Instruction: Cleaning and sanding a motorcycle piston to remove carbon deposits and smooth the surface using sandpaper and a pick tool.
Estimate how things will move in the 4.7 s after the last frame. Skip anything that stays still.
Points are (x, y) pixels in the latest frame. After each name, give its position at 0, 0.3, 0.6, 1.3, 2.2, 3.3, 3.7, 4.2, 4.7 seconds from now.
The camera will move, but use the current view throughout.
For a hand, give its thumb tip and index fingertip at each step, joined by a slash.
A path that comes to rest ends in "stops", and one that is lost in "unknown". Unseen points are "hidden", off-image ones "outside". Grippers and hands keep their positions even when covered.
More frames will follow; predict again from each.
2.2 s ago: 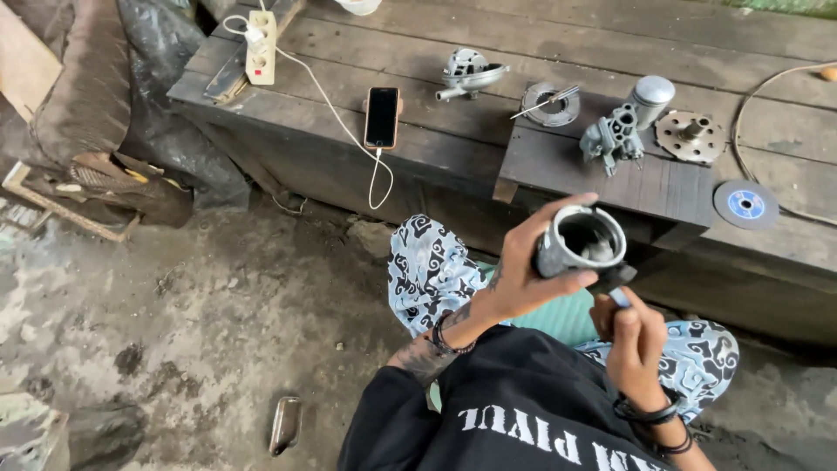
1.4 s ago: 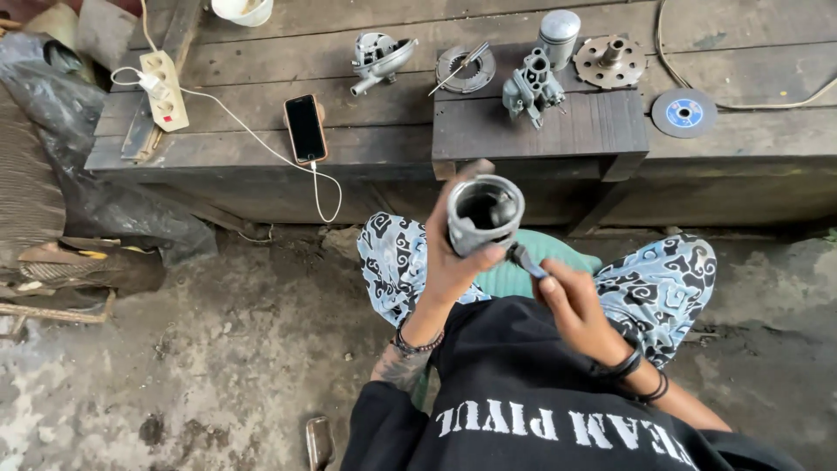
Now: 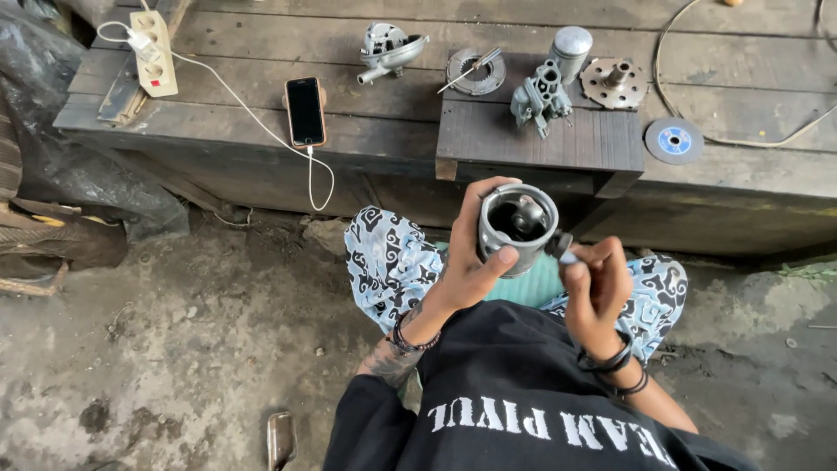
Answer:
silver motorcycle piston: (517, 228) (524, 226) (509, 223) (524, 240) (582, 257) (560, 253) (546, 255) (532, 245) (531, 242)
small black-handled brush: (568, 258) (570, 266) (533, 284) (568, 247) (652, 264) (613, 250) (604, 265) (592, 265) (593, 268)
left hand: (510, 253)/(507, 177) (519, 252)/(524, 173) (506, 245)/(513, 171) (511, 259)/(530, 175) (586, 299)/(570, 218) (581, 284)/(576, 216) (563, 280)/(566, 219) (544, 267)/(556, 212) (543, 256)/(553, 207)
right hand: (573, 269)/(569, 266) (575, 274)/(575, 269) (541, 287)/(550, 285) (578, 251)/(570, 247) (603, 292)/(608, 216) (630, 253)/(618, 229) (606, 268)/(598, 254) (595, 269)/(585, 256) (595, 269)/(583, 261)

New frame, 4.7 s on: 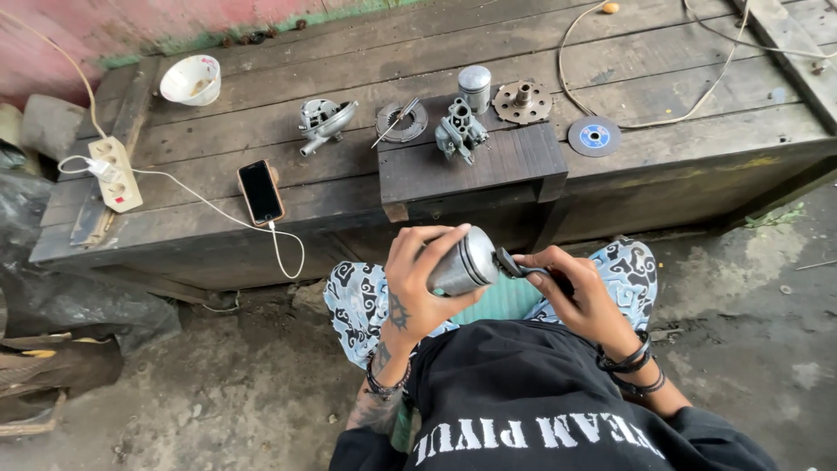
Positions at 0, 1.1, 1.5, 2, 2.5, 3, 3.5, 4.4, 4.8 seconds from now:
silver motorcycle piston: (462, 262) (465, 271) (475, 281) (476, 280) (467, 273) stops
small black-handled brush: (530, 271) (532, 271) (538, 261) (539, 266) (531, 283) (532, 293) (528, 297) (533, 287) (533, 287)
left hand: (479, 271)/(467, 227) (482, 277)/(468, 242) (496, 294)/(481, 253) (495, 290)/(485, 252) (490, 290)/(475, 247) (494, 294)/(476, 248) (493, 293)/(476, 246) (498, 295)/(481, 242) (499, 295)/(482, 242)
right hand: (532, 271)/(520, 266) (528, 274)/(517, 262) (534, 265)/(523, 254) (535, 271)/(526, 258) (531, 284)/(521, 276) (532, 293)/(523, 287) (527, 297)/(521, 292) (532, 285)/(516, 278) (530, 285)/(514, 278)

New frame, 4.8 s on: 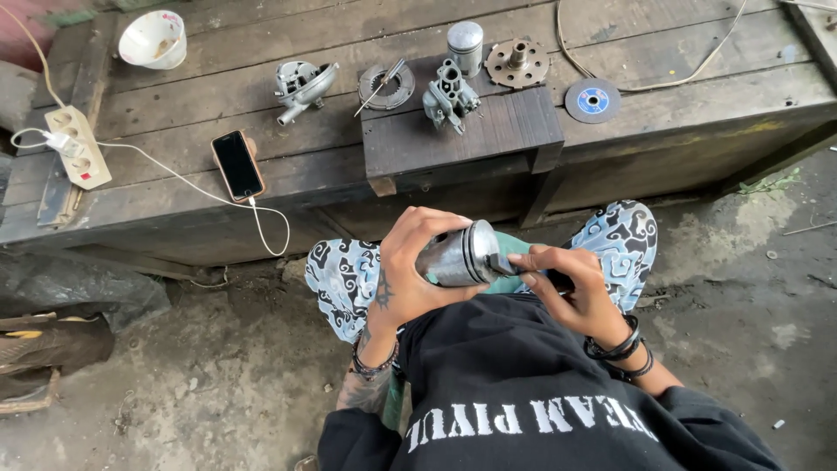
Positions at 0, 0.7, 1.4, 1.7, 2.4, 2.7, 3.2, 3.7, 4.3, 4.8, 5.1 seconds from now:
small black-handled brush: (526, 270) (526, 266) (528, 260) (523, 273) (536, 251) (503, 291) (530, 265) (532, 265) (533, 262) (532, 256) (540, 253)
right hand: (523, 267)/(506, 260) (525, 264)/(512, 255) (524, 259)/(513, 253) (519, 269)/(507, 267) (530, 249)/(517, 243) (504, 289)/(491, 290) (531, 263)/(518, 257) (531, 260)/(517, 258) (534, 255)/(518, 254) (533, 251)/(518, 246) (535, 252)/(524, 247)

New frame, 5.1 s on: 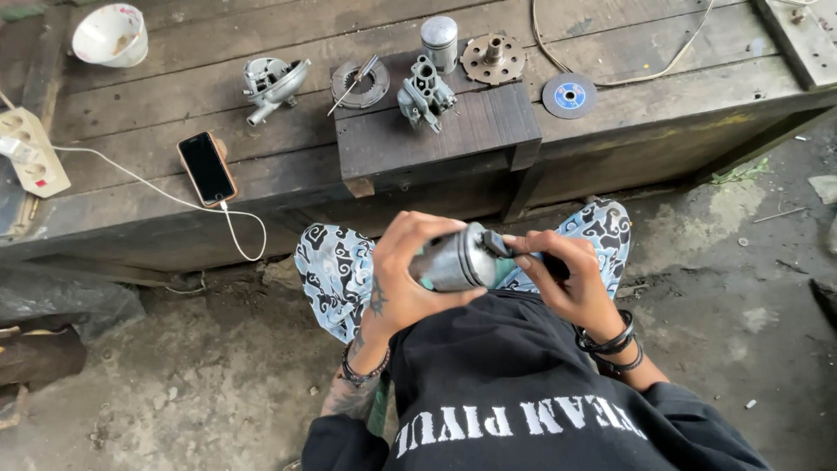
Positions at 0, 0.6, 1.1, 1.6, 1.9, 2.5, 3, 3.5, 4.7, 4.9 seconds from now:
silver motorcycle piston: (455, 259) (448, 251) (447, 256) (440, 248) (458, 265) (428, 247) (440, 254) (449, 260) (439, 259) (448, 262)
small black-handled brush: (522, 254) (634, 294) (508, 240) (506, 262) (516, 266) (505, 276) (504, 265) (507, 247) (514, 251) (515, 249)
left hand: (488, 284)/(463, 227) (483, 282)/(446, 219) (479, 286)/(448, 222) (476, 273)/(442, 219) (495, 291)/(467, 229) (467, 270)/(431, 217) (472, 268)/(448, 220) (482, 280)/(456, 228) (478, 288)/(445, 223) (484, 291)/(454, 228)
right hand: (516, 252)/(506, 248) (617, 276)/(639, 288) (509, 246)/(499, 234) (505, 258)/(496, 255) (517, 263)/(507, 263) (505, 274)/(499, 274) (503, 262)/(493, 262) (505, 247)/(494, 242) (514, 249)/(502, 243) (517, 249)/(504, 240)

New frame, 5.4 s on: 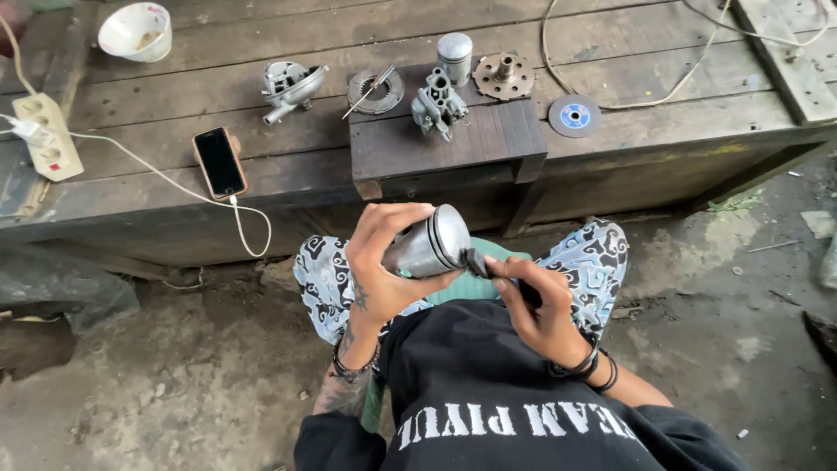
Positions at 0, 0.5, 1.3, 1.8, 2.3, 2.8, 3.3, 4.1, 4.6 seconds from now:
silver motorcycle piston: (429, 243) (442, 256) (447, 261) (452, 266) (438, 258) (438, 253) (452, 265) (459, 267) (461, 271)
small black-handled brush: (498, 275) (515, 263) (517, 260) (515, 259) (510, 274) (508, 274) (517, 263) stops
left hand: (468, 269)/(438, 217) (478, 285)/(454, 226) (486, 288)/(464, 226) (487, 294)/(465, 230) (476, 283)/(452, 223) (473, 274)/(451, 218) (486, 297)/(465, 229) (494, 300)/(469, 232) (493, 301)/(471, 237)
right hand: (499, 273)/(491, 266) (512, 268)/(505, 260) (518, 263)/(511, 260) (513, 259)/(506, 254) (511, 271)/(502, 270) (504, 271)/(498, 270) (512, 260)/(505, 259) (524, 265)/(512, 264) (518, 269)/(510, 266)

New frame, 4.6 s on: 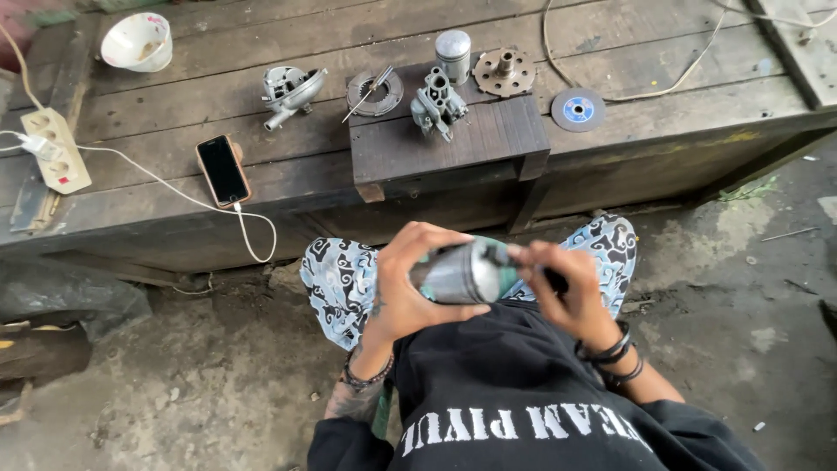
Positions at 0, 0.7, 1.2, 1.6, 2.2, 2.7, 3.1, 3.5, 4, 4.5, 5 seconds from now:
silver motorcycle piston: (458, 273) (451, 260) (451, 257) (441, 257) (434, 252) (447, 260) (451, 262) (453, 266) (452, 256) (437, 253) (441, 261)
small black-handled brush: (522, 264) (520, 248) (523, 273) (524, 262) (513, 265) (522, 259) (521, 253) (530, 252) (523, 250) (514, 266) (505, 265)
left hand: (492, 303)/(467, 238) (485, 284)/(454, 224) (485, 281)/(458, 224) (476, 272)/(447, 222) (472, 266)/(443, 223) (478, 266)/(458, 234) (480, 272)/(463, 243) (482, 280)/(462, 237) (487, 269)/(460, 221) (472, 267)/(448, 225) (478, 278)/(452, 230)
right hand: (517, 268)/(509, 265) (518, 256)/(509, 251) (517, 273)/(506, 266) (519, 266)/(511, 255) (510, 264)/(504, 264) (516, 261)/(510, 257) (515, 256)/(511, 252) (529, 255)/(534, 257) (514, 255)/(520, 231) (503, 270)/(505, 260) (504, 267)/(501, 262)

